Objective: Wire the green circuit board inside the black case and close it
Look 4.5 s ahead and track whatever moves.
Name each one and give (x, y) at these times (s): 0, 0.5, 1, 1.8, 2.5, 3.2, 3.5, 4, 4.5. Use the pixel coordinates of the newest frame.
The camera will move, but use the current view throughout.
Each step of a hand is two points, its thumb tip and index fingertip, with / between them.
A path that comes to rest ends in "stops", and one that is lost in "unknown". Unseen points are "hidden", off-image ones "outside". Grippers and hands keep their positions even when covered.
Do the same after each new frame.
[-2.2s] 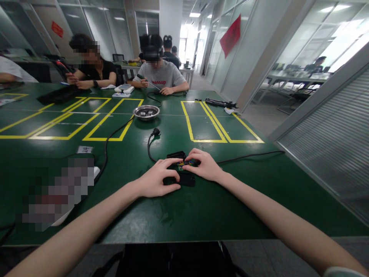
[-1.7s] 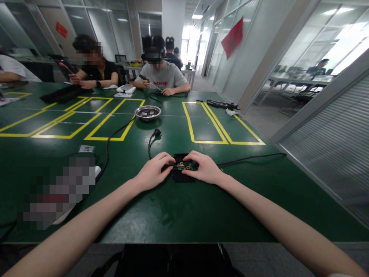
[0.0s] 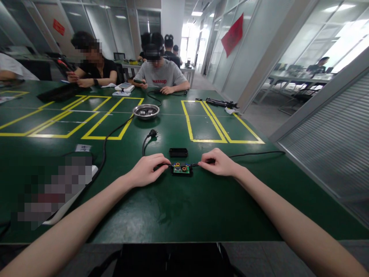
black case lid: (178, 152) (178, 152) (178, 152) (178, 152) (179, 153) (180, 157) (181, 158) (181, 161) (181, 164)
left hand: (167, 166)/(170, 168) (167, 169)/(173, 168) (169, 170)/(173, 168) (167, 165)/(173, 164) (173, 173)/(174, 156) (171, 172)/(175, 150) (171, 172)/(176, 150) (171, 172)/(179, 157) (172, 173)/(177, 161)
right hand: (197, 164)/(208, 170) (194, 167)/(194, 171) (194, 168)/(192, 171) (192, 166)/(192, 167) (186, 161)/(182, 155) (189, 160)/(183, 152) (188, 160)/(183, 154) (187, 164)/(184, 162) (187, 170)/(184, 163)

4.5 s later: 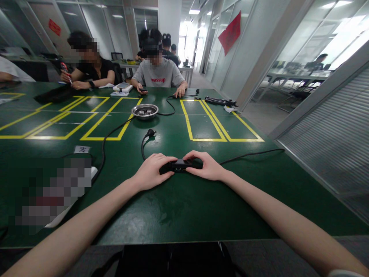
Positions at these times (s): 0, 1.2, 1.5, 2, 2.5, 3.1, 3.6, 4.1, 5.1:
black case bottom half: (180, 171) (182, 170) (179, 170) (177, 174) (180, 173) (176, 171) (179, 165) (231, 130) (234, 135)
black case lid: (180, 164) (182, 166) (179, 166) (177, 169) (180, 168) (176, 166) (179, 161) (231, 126) (235, 132)
left hand: (172, 172)/(177, 160) (173, 170)/(177, 162) (176, 172)/(179, 163) (180, 178)/(179, 163) (178, 178)/(174, 168) (178, 174)/(174, 169) (175, 168)/(178, 155) (173, 168)/(175, 171) (172, 171)/(173, 175)
right hand: (187, 169)/(184, 163) (184, 174)/(180, 164) (182, 173)/(180, 164) (186, 173)/(177, 166) (180, 175)/(176, 167) (182, 171)/(181, 169) (185, 168)/(174, 156) (226, 129)/(231, 121) (233, 135)/(235, 131)

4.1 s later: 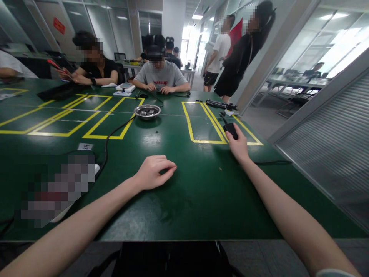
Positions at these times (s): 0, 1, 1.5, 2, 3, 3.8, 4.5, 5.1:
green circuit board with attached power cord: hidden hidden (235, 140) (235, 140) (235, 138) (236, 139) (235, 139) (194, 153)
black case bottom half: (231, 133) (234, 138) (234, 142) hidden hidden hidden hidden (192, 157)
black case lid: (231, 129) (236, 135) (238, 136) (239, 135) (239, 135) (239, 135) (216, 142) (188, 150)
right hand: (227, 132)/(232, 124) (233, 138)/(235, 134) (242, 134)/(244, 136) unknown

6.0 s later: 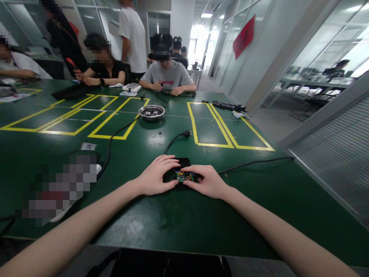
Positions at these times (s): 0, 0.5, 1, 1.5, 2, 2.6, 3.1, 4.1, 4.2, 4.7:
green circuit board with attached power cord: (184, 176) (185, 177) (184, 175) (183, 175) (183, 168) (183, 181) (183, 185) (180, 176) stops
black case bottom half: (185, 182) (184, 189) (184, 189) (184, 189) (184, 189) (184, 189) (184, 190) (182, 181) stops
left hand: (176, 182)/(182, 168) (176, 191)/(183, 169) (177, 189)/(180, 168) (173, 175)/(171, 172) (172, 169)/(173, 170) (173, 181)/(174, 183) (175, 192)/(172, 185) (169, 174)/(168, 177) (170, 174)/(167, 178) (168, 177)/(167, 179)
right hand: (183, 182)/(180, 173) (183, 180)/(179, 173) (183, 178)/(179, 173) (182, 180)/(180, 171) (194, 167)/(192, 168) (194, 179)/(197, 184) (193, 182)/(196, 187) (191, 184)/(192, 180) stops

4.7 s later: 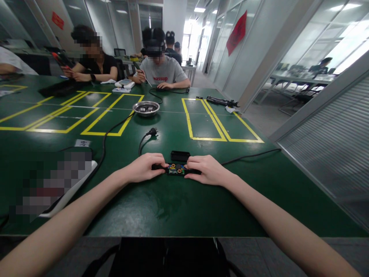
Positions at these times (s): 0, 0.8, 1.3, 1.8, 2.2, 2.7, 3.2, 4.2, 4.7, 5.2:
black case lid: (180, 156) (180, 156) (180, 156) (180, 156) (180, 158) (180, 159) (180, 158) (178, 167) (179, 163) (181, 168)
left hand: (165, 171)/(163, 173) (165, 170)/(163, 174) (165, 169)/(164, 173) (166, 167)/(168, 170) (166, 163)/(172, 153) (169, 174)/(175, 152) (169, 175)/(175, 150) (170, 175)/(174, 165) (173, 170)/(176, 160) (177, 175)/(177, 168)
right hand: (184, 177)/(186, 172) (188, 171)/(190, 174) (188, 168)/(189, 172) (189, 159)/(186, 156) (187, 161)/(186, 156) (186, 162)/(183, 159) (186, 162)/(184, 159) (185, 176)/(185, 167) (183, 169)/(179, 163) (180, 176)/(179, 169)

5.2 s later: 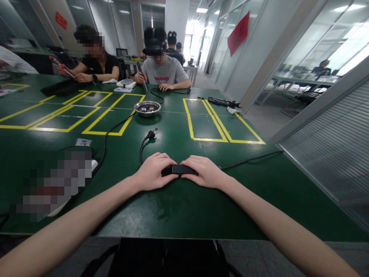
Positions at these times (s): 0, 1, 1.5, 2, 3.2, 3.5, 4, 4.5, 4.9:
black case bottom half: (182, 173) (182, 177) (182, 176) (183, 177) (184, 177) (211, 138) (234, 138) (241, 138) (241, 137)
black case lid: (182, 168) (182, 172) (182, 172) (183, 173) (184, 173) (210, 135) (234, 134) (240, 135) (241, 134)
left hand: (177, 175)/(178, 168) (178, 176)/(180, 170) (178, 175)/(179, 170) (178, 174)/(179, 168) (177, 172)/(179, 165) (171, 165)/(177, 153) (172, 171)/(178, 163) (172, 171)/(177, 169) (172, 171)/(176, 168)
right hand: (181, 176)/(179, 169) (181, 178)/(181, 172) (180, 178)/(180, 171) (182, 181)/(182, 168) (181, 182)/(171, 169) (208, 139)/(209, 126) (231, 134)/(233, 129) (240, 135)/(242, 134) (239, 138)/(243, 133)

